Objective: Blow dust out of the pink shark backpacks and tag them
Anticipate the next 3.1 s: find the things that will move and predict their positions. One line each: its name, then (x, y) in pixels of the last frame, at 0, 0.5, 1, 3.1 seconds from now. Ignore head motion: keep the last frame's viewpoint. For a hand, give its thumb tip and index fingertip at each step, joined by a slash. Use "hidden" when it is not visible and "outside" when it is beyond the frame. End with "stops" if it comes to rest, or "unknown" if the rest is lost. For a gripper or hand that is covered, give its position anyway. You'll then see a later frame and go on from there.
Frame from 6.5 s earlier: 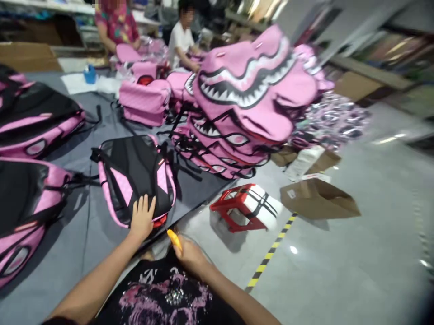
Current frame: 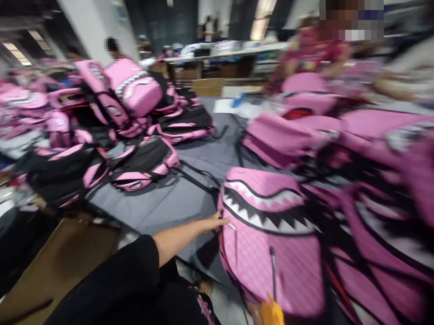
yellow air blow gun: hidden (173, 224) (168, 184) (170, 242)
pink shark backpack: (271, 239) (192, 193) stops
pink shark backpack: (144, 164) (111, 156) (93, 166) (106, 177)
left hand: (218, 214)/(214, 202) (137, 187)/(141, 179) (129, 201)/(127, 184) (152, 207)/(154, 198)

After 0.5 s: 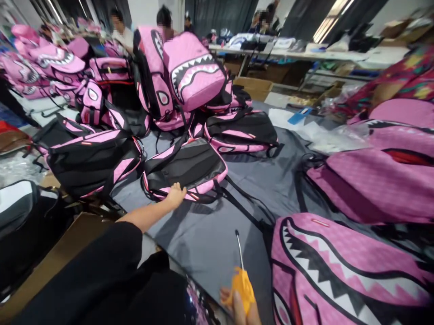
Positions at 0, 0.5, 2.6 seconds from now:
yellow air blow gun: (242, 284) (237, 220) (239, 314)
pink shark backpack: (184, 170) (193, 208) (213, 219)
left hand: (180, 199)/(184, 188) (173, 217)/(171, 194) (208, 242)/(207, 226)
right hand: (233, 282)/(230, 276) (232, 216)/(235, 224) (241, 320)/outside

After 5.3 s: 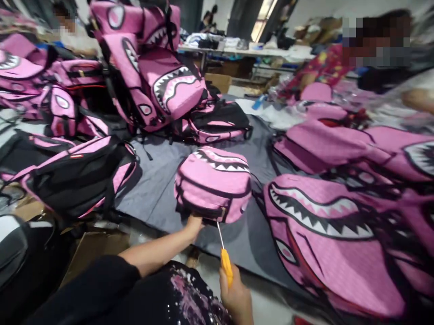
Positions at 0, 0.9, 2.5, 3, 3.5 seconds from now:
yellow air blow gun: (226, 264) hidden (221, 205) (222, 213) (222, 220)
pink shark backpack: (213, 185) (210, 183) (198, 176) (191, 178) (203, 178)
left hand: (210, 212)/(214, 216) (207, 226)/(215, 203) (213, 170)/(202, 175) (201, 162)/(192, 170) (223, 172)/(211, 176)

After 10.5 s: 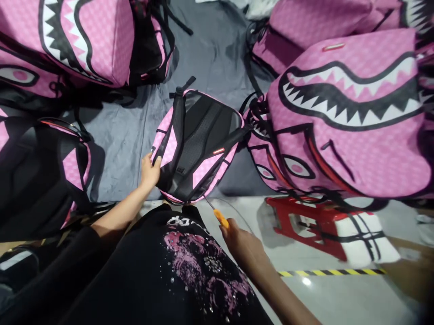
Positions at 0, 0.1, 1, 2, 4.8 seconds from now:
yellow air blow gun: (221, 218) (213, 218) (210, 201) (197, 221) (208, 191)
pink shark backpack: (197, 146) (197, 146) (196, 143) (194, 143) (170, 146)
right hand: (225, 225)/(229, 225) (213, 225)/(219, 222) (208, 207)/(214, 204) (193, 226)/(198, 226) (211, 182)/(210, 195)

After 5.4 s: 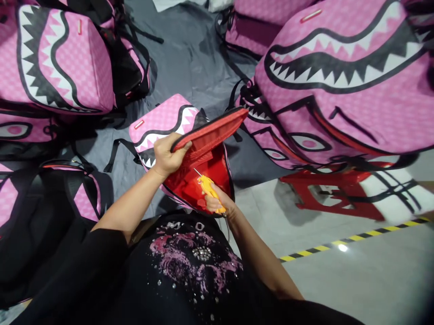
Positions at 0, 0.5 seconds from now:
yellow air blow gun: (208, 189) (236, 171)
left hand: (193, 140)/(184, 146) (194, 151)/(186, 152)
right hand: (207, 175)/(203, 189) (224, 179)/(234, 181)

